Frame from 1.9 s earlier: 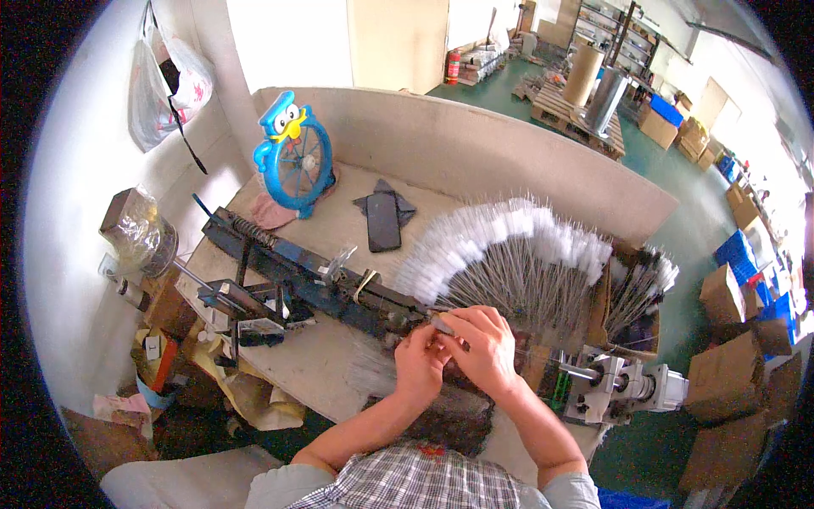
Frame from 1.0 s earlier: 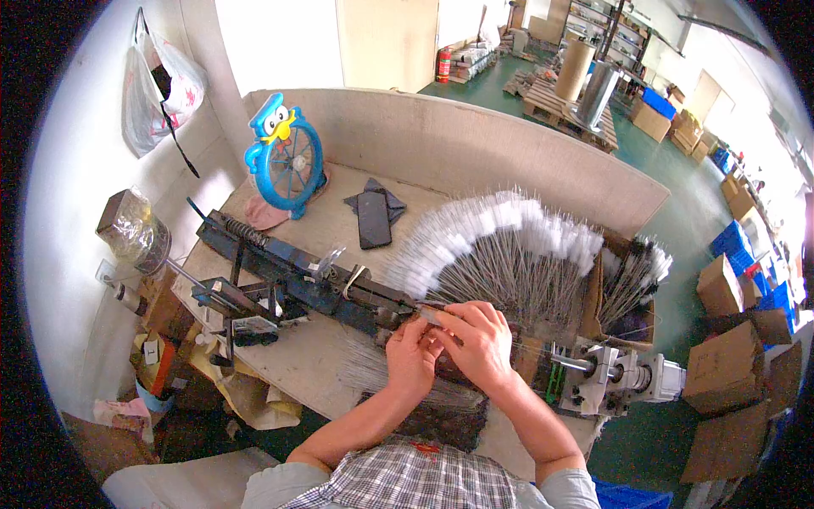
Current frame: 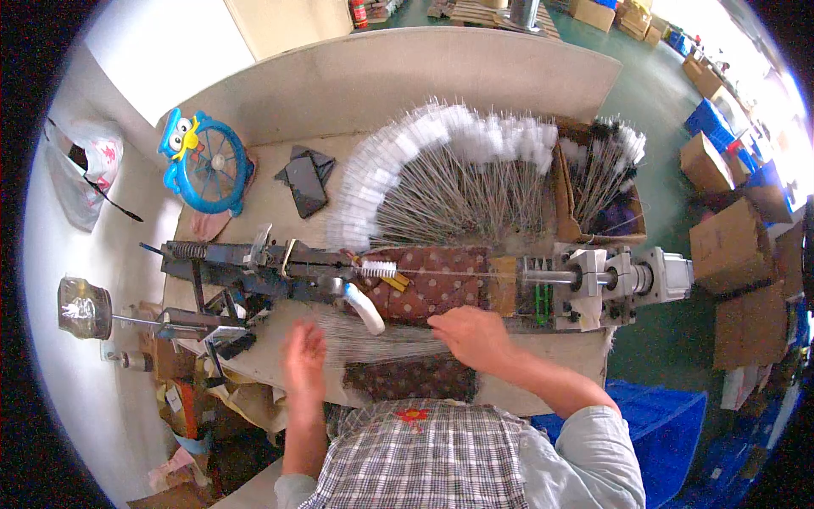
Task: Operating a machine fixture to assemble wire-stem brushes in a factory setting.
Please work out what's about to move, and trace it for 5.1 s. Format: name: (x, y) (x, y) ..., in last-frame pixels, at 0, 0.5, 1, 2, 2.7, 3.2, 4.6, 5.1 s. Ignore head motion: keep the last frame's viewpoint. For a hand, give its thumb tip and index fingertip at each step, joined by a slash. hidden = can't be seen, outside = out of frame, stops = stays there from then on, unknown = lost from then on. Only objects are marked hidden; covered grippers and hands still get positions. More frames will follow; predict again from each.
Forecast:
white clamp lever handle: (365, 309) (365, 309) (372, 314) (294, 302) (294, 302) (364, 309) (351, 309) (351, 309)
small yellow bristle clip: (397, 280) (397, 280) (397, 280) (397, 280) hidden hidden (407, 306) (422, 272)
wire-stem brush with white bristles: hidden hidden (419, 330) (484, 191) (429, 271) (413, 280) (351, 281) (351, 281)
tuft of white bristles: hidden hidden hidden hidden hidden hidden (259, 320) (405, 271)
left hand: (294, 331)/(302, 322) (202, 371)/(215, 369) (368, 317)/(372, 309) (500, 273)/(500, 259) (370, 329)/(372, 323) (382, 309)/(375, 317) (259, 323)/(264, 325) (401, 281)/(413, 281)
right hand: (440, 331)/(439, 322) (459, 335)/(463, 333) (474, 336)/(462, 323) (530, 247)/(522, 235) (376, 279)/(378, 273) (361, 272)/(369, 268) (411, 309)/(405, 296) (439, 273)/(435, 258)

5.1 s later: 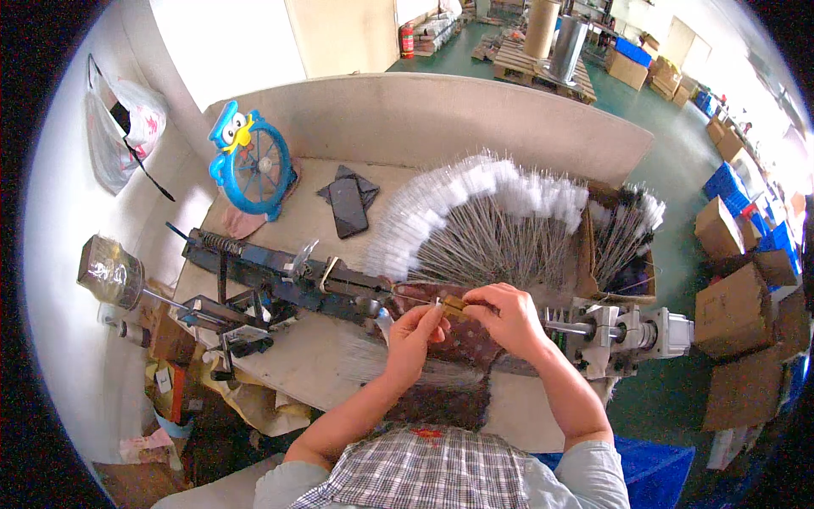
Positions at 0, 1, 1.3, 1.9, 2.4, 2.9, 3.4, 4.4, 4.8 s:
small yellow bristle clip: (454, 307) (425, 301) hidden hidden hidden hidden hidden hidden hidden
wire-stem brush with white bristles: (439, 300) (439, 300) (393, 299) (409, 295) (401, 299) (403, 302) (408, 298) stops
tuft of white bristles: (439, 303) (398, 297) (395, 298) (408, 294) (399, 300) (400, 302) (402, 297) (401, 297) (419, 303)
left hand: (434, 311)/(444, 313) (402, 296)/(423, 307) (381, 297)/(407, 296) (412, 302)/(414, 301) (408, 305)/(411, 302) (411, 302)/(411, 305) (412, 303)/(414, 300) (416, 304)/(416, 297) (379, 296)/(408, 293)
right hand: (472, 309)/(470, 296) (425, 295)/(428, 293) (408, 309)/(413, 286) (438, 311)/(435, 295) (431, 314)/(428, 296) (424, 312)/(421, 289) (433, 310)/(430, 293) (433, 313)/(431, 298) (450, 313)/(450, 302)

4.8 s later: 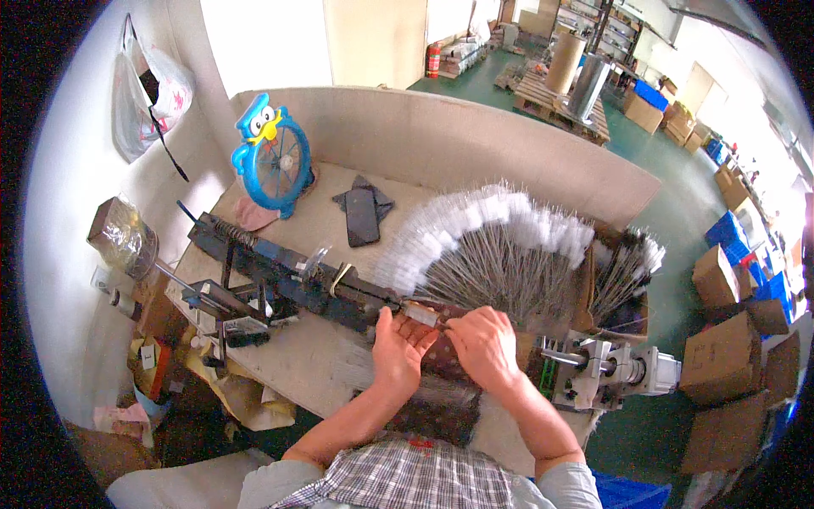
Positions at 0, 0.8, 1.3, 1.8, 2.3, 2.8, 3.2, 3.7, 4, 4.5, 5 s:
white clamp lever handle: hidden (404, 346) (404, 346) (405, 331) (357, 324) (357, 324) (357, 324) (396, 342) (402, 347) (392, 337) (392, 346)
wire-stem brush with white bristles: (425, 314) (473, 331) (473, 331) (473, 331) (473, 331) (468, 302) hidden hidden hidden hidden hidden
thin folded stem wire: hidden hidden (448, 375) (465, 376) (582, 294) (499, 307) (470, 332) (481, 333) (491, 338) (467, 331) (467, 331)
tuft of white bristles: (421, 313) (421, 313) (421, 313) (421, 313) (421, 313) (444, 294) hidden hidden hidden hidden hidden
left hand: (387, 309)/(414, 310) (261, 343)/(271, 346) (224, 350)/(234, 352) (427, 335)/(436, 349) (477, 391)/(479, 398) (497, 324)/(496, 322) (429, 365)/(431, 353) (381, 316)/(402, 339) (407, 339)/(399, 341) (403, 350)/(395, 340) (277, 322)/(286, 327)
right hand: (453, 334)/(455, 323) (462, 387)/(463, 378) (479, 386)/(484, 379) (492, 386)/(487, 378) (596, 346)/(592, 333) (543, 333)/(542, 322) (432, 328)/(434, 325) (408, 312)/(417, 311) (416, 314)/(420, 310) (415, 330)/(417, 315) (444, 346)/(428, 331)

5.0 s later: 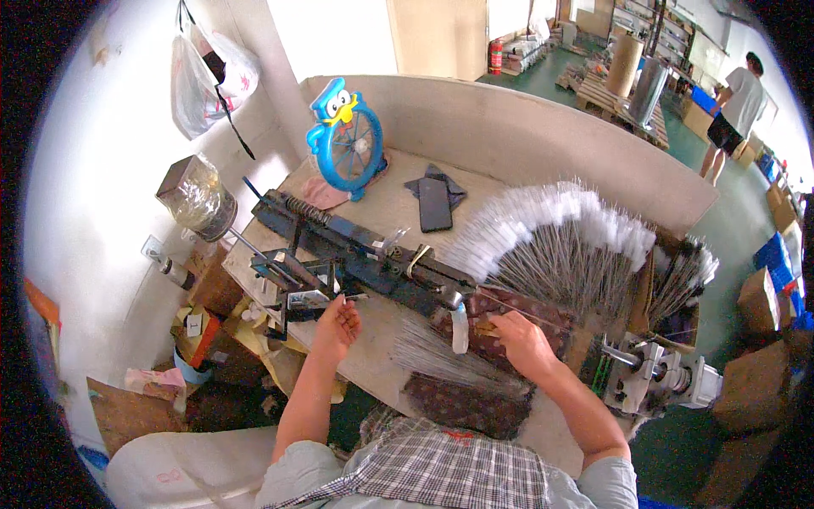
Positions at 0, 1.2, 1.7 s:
small yellow bristle clip: (486, 327) (541, 333) (501, 297)
tuft of white bristles: (343, 298) (526, 316) (488, 296)
left hand: (339, 299)/(347, 305) (520, 324)/(524, 328) (483, 303)/(489, 311)
right hand: (506, 335)/(493, 319) (549, 338)/(547, 324) (502, 300)/(503, 298)

